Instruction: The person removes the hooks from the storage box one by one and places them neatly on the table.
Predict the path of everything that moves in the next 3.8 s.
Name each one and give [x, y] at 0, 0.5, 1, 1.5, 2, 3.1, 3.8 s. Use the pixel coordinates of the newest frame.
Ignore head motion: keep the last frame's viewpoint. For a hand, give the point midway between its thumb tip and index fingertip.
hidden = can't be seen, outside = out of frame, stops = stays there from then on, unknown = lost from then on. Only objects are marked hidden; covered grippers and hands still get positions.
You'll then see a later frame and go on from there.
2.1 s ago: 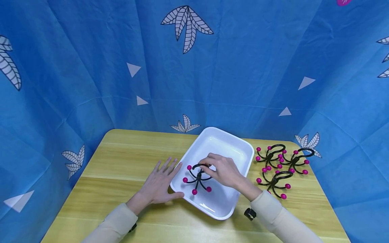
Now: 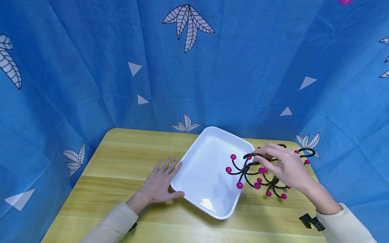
black hook with pink ball tips: [245, 169] [266, 167] [286, 167] [302, 166] [314, 169] [310, 185] [307, 190]
right hand: [256, 157] [278, 154] [301, 154] [321, 153] [332, 154] [322, 175] [320, 179]

